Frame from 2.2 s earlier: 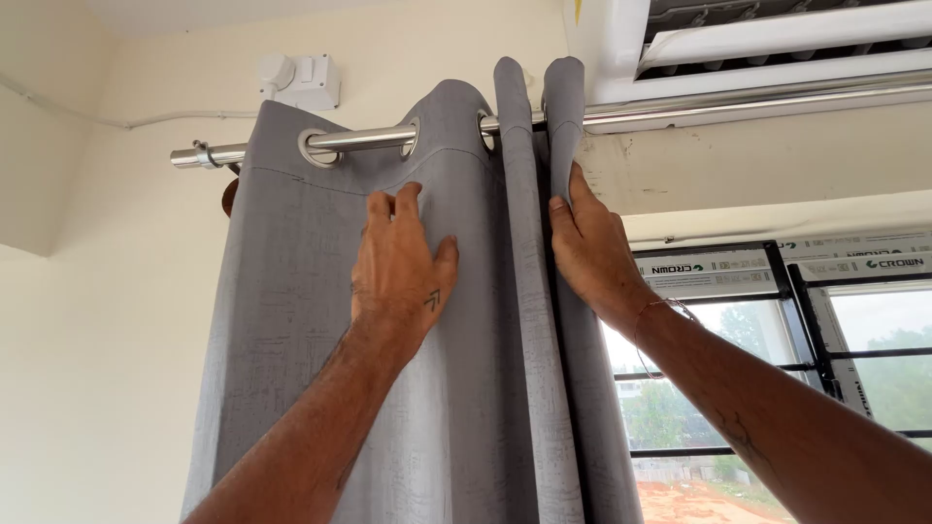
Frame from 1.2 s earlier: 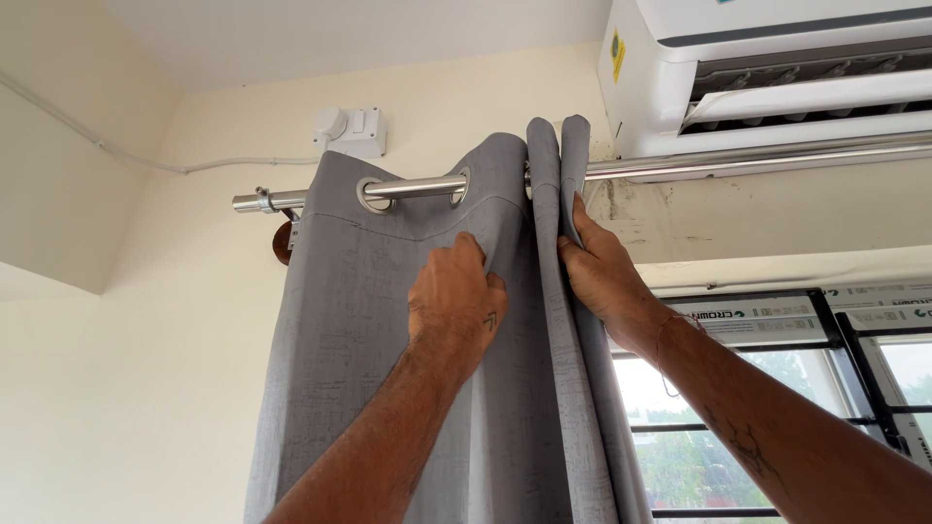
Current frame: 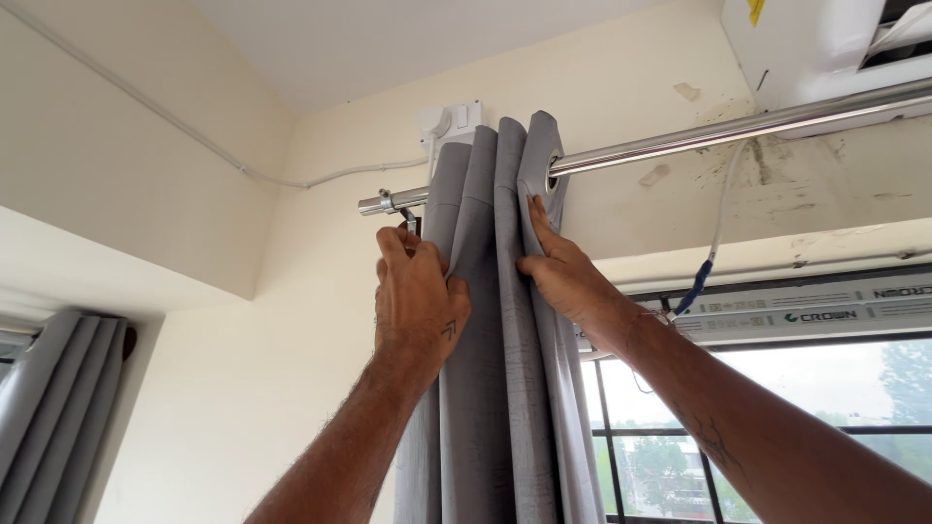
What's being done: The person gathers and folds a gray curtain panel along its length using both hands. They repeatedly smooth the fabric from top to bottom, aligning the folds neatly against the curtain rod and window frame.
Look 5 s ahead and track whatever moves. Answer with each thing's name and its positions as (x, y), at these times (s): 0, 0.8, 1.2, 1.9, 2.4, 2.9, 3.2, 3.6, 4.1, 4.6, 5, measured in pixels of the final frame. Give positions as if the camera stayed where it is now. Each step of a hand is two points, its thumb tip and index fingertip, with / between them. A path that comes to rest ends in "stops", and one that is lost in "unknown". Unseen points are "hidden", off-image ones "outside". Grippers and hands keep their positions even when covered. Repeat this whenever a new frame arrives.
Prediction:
gray eyelet curtain panel: (488, 342) (450, 365) (438, 391) (423, 397) (440, 412) (441, 385) (450, 455) (461, 521) (465, 485) (471, 505) outside
left hand: (451, 286)/(437, 278) (445, 298)/(380, 257) (443, 328)/(426, 305) (391, 366)/(402, 317) (457, 315)/(439, 238) (474, 314)/(441, 295) (470, 397)/(436, 410) (479, 437)/(450, 453) (461, 426)/(423, 478) (472, 439)/(433, 492) (460, 467)/(436, 475)
right hand: (521, 265)/(540, 199) (483, 264)/(535, 205) (439, 284)/(478, 260) (386, 273)/(431, 224) (488, 245)/(507, 215) (511, 312)/(514, 293) (487, 336)/(486, 320) (419, 339)/(503, 262) (378, 332)/(404, 277) (403, 344)/(420, 343) (403, 386)/(419, 378)

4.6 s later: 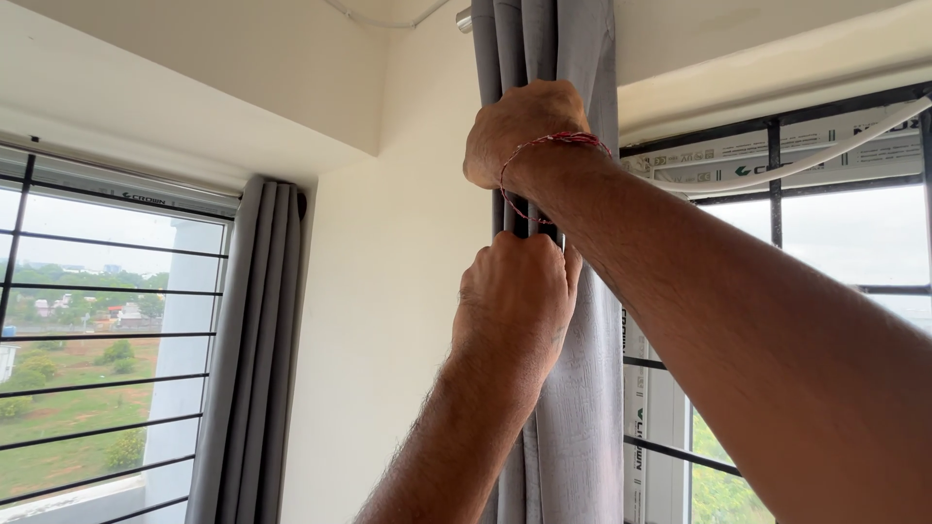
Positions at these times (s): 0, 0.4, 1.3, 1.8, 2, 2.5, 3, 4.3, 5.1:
gray eyelet curtain panel: (582, 313) (591, 357) (575, 307) (569, 393) (573, 410) (574, 442) (580, 498) outside outside
left hand: (580, 245)/(542, 296) (567, 271)/(544, 281) (565, 484)/(544, 495) outside outside outside outside outside outside
right hand: (508, 161)/(527, 163) (508, 202)/(526, 196) (486, 346)/(515, 392) (487, 453)/outside (490, 496)/outside outside outside outside outside

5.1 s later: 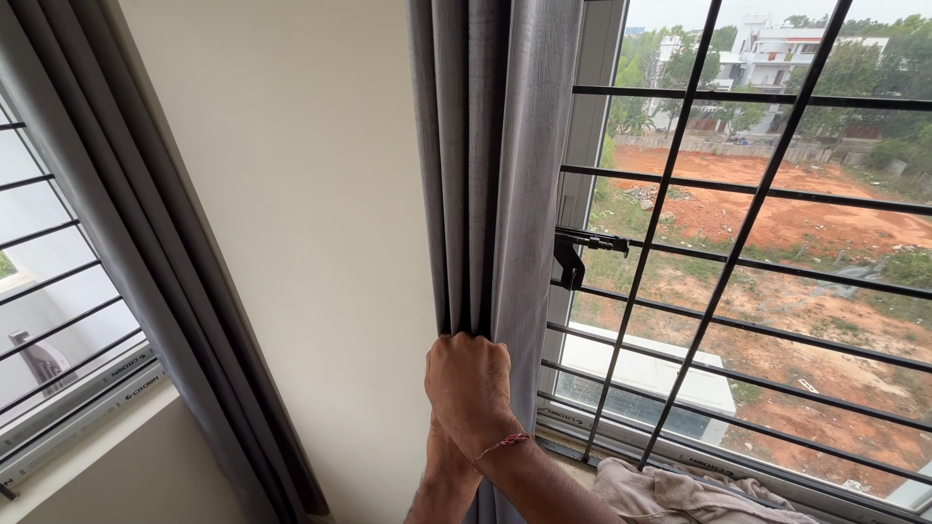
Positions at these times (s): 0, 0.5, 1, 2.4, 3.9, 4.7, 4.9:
gray eyelet curtain panel: (488, 247) (486, 262) (488, 277) (491, 296) outside outside outside
left hand: (487, 425)/(484, 410) (483, 439)/(481, 439) (487, 450)/(486, 429) (494, 490)/(487, 470) unknown
right hand: (439, 354)/(456, 382) (444, 374)/(459, 399) (447, 385)/(463, 408) (445, 414)/(460, 441) unknown

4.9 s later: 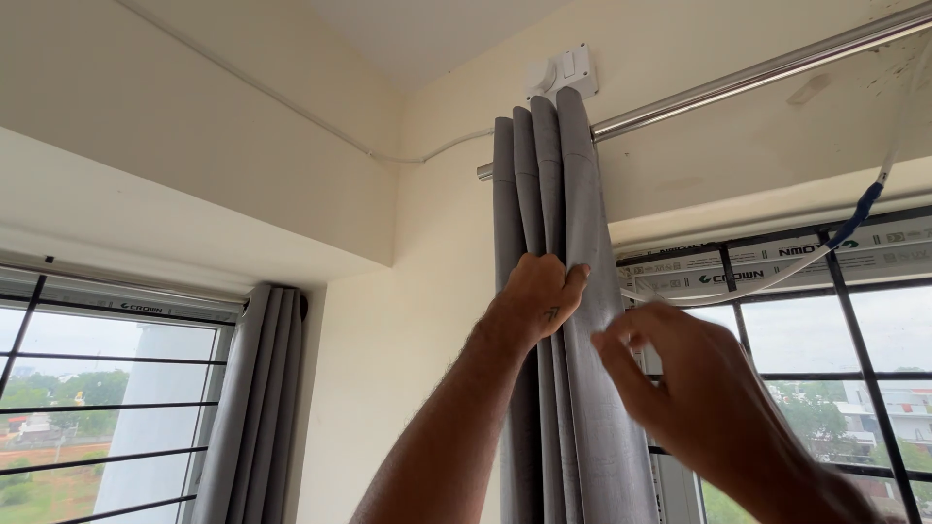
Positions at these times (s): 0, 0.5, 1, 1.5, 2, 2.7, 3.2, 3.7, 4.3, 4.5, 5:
gray eyelet curtain panel: (568, 342) (564, 269) (562, 314) (568, 337) (575, 317) (570, 368) (575, 402) (584, 444) (601, 512) outside outside
left hand: (580, 272)/(552, 315) (575, 342)/(562, 309) (571, 351)/(560, 363) (563, 381)/(566, 366) (560, 443)/(563, 444) (564, 509)/(572, 510) outside outside outside outside outside
right hand: (603, 353)/(610, 354) (478, 256)/(495, 215) (520, 281)/(533, 268) (526, 307)/(544, 310) (528, 362)/(540, 363) (523, 420)/(538, 442) (512, 458)/(536, 497) (515, 507)/outside outside outside outside

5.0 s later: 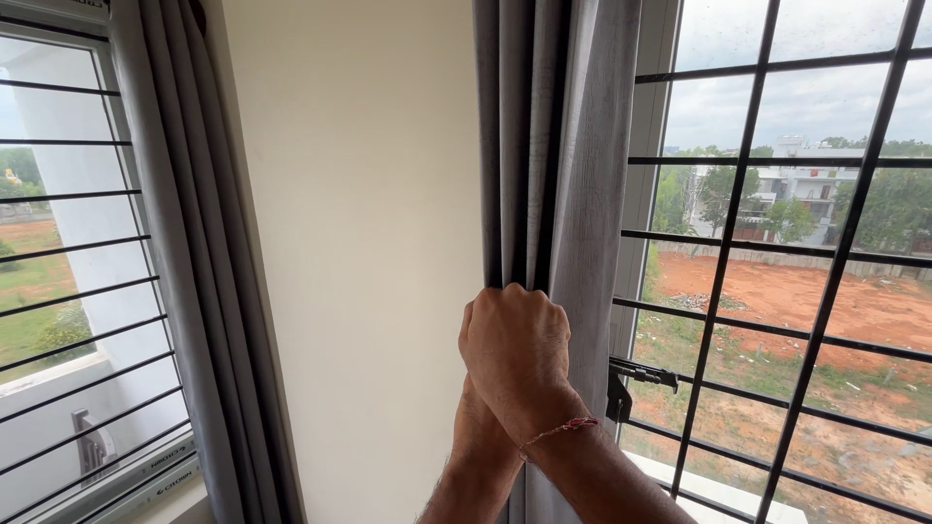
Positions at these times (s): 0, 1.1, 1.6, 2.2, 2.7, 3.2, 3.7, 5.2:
gray eyelet curtain panel: (550, 247) (543, 308) (556, 337) (541, 358) (536, 384) (537, 402) (540, 413) (528, 474)
left hand: (530, 401)/(531, 383) (530, 450)/(529, 436) (538, 468)/(536, 446) (522, 438)/(532, 425) (513, 455)/(521, 438) (521, 476)/(524, 457) (514, 514)/(518, 493) outside
right hand: (474, 304)/(499, 345) (474, 354)/(498, 394) (486, 378)/(506, 422) (508, 410)/(526, 452) (514, 447)/(531, 487) (491, 464)/(507, 501) (485, 471)/(502, 506) outside

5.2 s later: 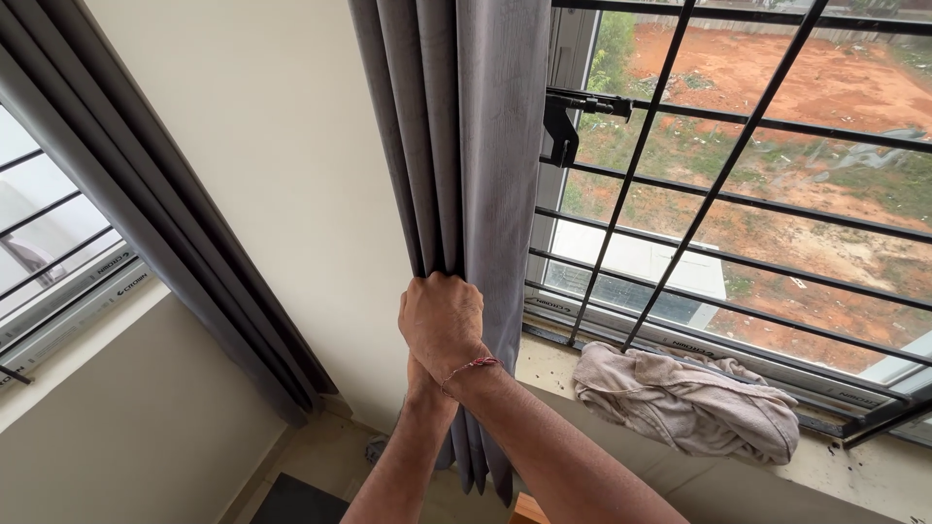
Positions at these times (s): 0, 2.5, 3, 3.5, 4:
gray eyelet curtain panel: (463, 233) (467, 266) (461, 264) (478, 264) (467, 281)
right hand: (412, 294)/(428, 315) (428, 351)/(442, 370) (432, 363)/(442, 378) (436, 358)/(449, 375) (428, 459)/(439, 434)

